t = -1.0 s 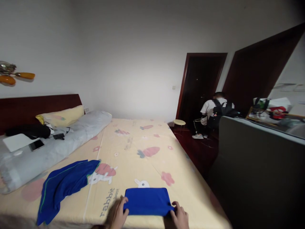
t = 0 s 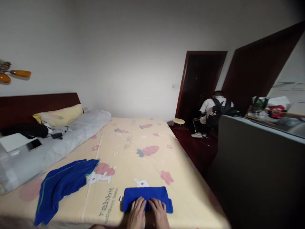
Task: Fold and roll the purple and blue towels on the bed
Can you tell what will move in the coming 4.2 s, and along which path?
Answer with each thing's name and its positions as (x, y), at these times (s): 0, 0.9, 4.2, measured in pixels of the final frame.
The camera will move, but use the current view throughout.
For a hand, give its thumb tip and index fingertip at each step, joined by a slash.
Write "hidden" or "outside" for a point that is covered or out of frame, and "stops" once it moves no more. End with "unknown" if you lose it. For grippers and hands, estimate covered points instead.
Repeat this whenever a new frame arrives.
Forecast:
plain blue towel: (147, 197) (145, 202) (160, 194)
left hand: (139, 212)/(146, 201) (122, 202)/(124, 198) (152, 219)/(153, 205)
right hand: (153, 212)/(147, 201) (167, 201)/(166, 196) (169, 177)/(163, 172)

